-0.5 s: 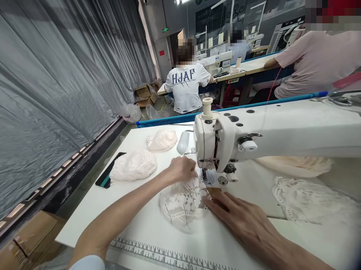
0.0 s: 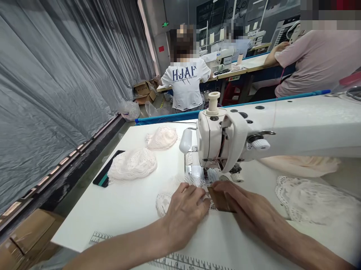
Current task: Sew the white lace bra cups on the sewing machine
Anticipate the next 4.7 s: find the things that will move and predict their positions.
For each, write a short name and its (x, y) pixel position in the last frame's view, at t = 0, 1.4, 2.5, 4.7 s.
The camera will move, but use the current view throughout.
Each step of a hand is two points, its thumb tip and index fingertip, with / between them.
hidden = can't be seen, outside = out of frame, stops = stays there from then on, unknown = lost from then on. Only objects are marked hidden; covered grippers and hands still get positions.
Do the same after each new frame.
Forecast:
white lace bra cup with sheer mesh: (179, 195) (182, 191) (182, 172) (212, 235)
left hand: (203, 203)/(208, 201) (205, 197)/(208, 186) (201, 184)/(207, 187) outside
right hand: (231, 198)/(213, 188) (232, 208)/(213, 203) (234, 203)/(211, 191) (302, 219)/(307, 219)

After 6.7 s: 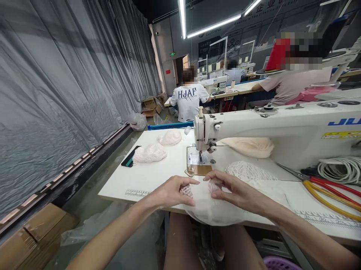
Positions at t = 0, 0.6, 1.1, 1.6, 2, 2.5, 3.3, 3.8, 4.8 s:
white lace bra cup with sheer mesh: (209, 204) (208, 222) (209, 187) (209, 184) (207, 173) (203, 165) (208, 162) (207, 161) (205, 161)
left hand: (201, 206)/(203, 184) (210, 212)/(204, 208) (199, 174)/(201, 169) (203, 172)/(205, 173) (197, 165)/(201, 169) (196, 159)/(199, 160) (201, 164)/(203, 169) (202, 168)/(205, 172) (204, 171)/(208, 171)
right hand: (209, 191)/(205, 183) (209, 200)/(222, 210) (212, 169)/(212, 173) (216, 167)/(209, 165) (212, 169)/(208, 166) (211, 169)/(204, 162) (215, 164)/(210, 168) (215, 169)/(209, 173) (211, 174)/(208, 172)

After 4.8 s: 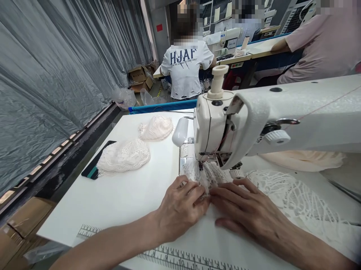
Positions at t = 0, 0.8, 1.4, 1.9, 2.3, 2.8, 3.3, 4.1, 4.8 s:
white lace bra cup with sheer mesh: (206, 177) (196, 161) (195, 159) (193, 153) (175, 198) (175, 214) (176, 210) (175, 209) (173, 188)
left hand: (203, 198)/(210, 197) (194, 179)/(203, 174) (194, 181)/(201, 179) (186, 164)/(190, 169) (167, 230)/(176, 229) (203, 194)/(214, 182) (192, 181)/(196, 173) (194, 180)/(195, 167) (200, 188)/(193, 182)
right hand: (218, 213)/(210, 200) (212, 212)/(205, 181) (216, 200)/(208, 185) (217, 185)/(215, 175) (223, 208)/(209, 207) (228, 222)/(211, 219) (221, 209)/(209, 207) (223, 210)/(210, 209) (216, 210)/(207, 205)

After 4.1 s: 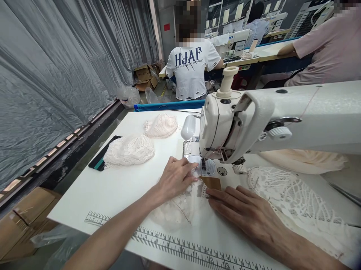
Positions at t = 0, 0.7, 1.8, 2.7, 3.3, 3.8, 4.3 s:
white lace bra cup with sheer mesh: (178, 202) (177, 183) (181, 158) (179, 159) (180, 158) (178, 150) (173, 150)
left hand: (197, 176)/(199, 164) (203, 184)/(197, 178) (196, 162)/(198, 166) (205, 181)/(211, 179) (203, 179)/(209, 179) (197, 171)/(201, 172) (167, 164)/(169, 165)
right hand: (225, 205)/(212, 204) (219, 203)/(210, 200) (212, 194)/(206, 181) (211, 199)/(209, 184) (215, 196)/(208, 183) (212, 196)/(207, 182) (212, 201)/(204, 191)

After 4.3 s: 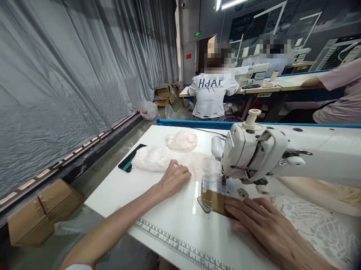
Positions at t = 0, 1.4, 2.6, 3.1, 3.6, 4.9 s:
white lace bra cup with sheer mesh: (195, 165) outside outside outside outside outside
left hand: (188, 177)/(189, 179) outside outside outside outside outside
right hand: (235, 219)/(226, 208) outside unknown

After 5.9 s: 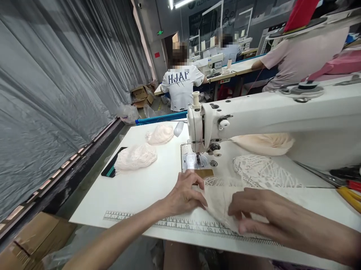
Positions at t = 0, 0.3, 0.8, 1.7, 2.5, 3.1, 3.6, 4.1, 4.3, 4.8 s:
white lace bra cup with sheer mesh: (225, 202) (218, 202) (214, 201) (211, 199) (212, 198) (210, 183) (207, 170) (206, 168) (206, 164) (207, 163)
left hand: (206, 203)/(208, 205) (205, 206)/(207, 206) (199, 206)/(206, 205) (194, 202)/(206, 199) (194, 201)/(204, 199) (198, 194)/(204, 187) (202, 184)/(204, 169) (201, 179)/(204, 166) (200, 175)/(204, 166) (196, 168)/(199, 171)
right hand: (230, 214)/(235, 218) (206, 176)/(205, 178) (209, 190)/(212, 197) (207, 187)/(207, 193) (202, 174)/(204, 179) (212, 169)/(206, 165) (208, 162)/(203, 162) (209, 165)/(200, 162) (209, 188)/(202, 172) (209, 181)/(203, 177)

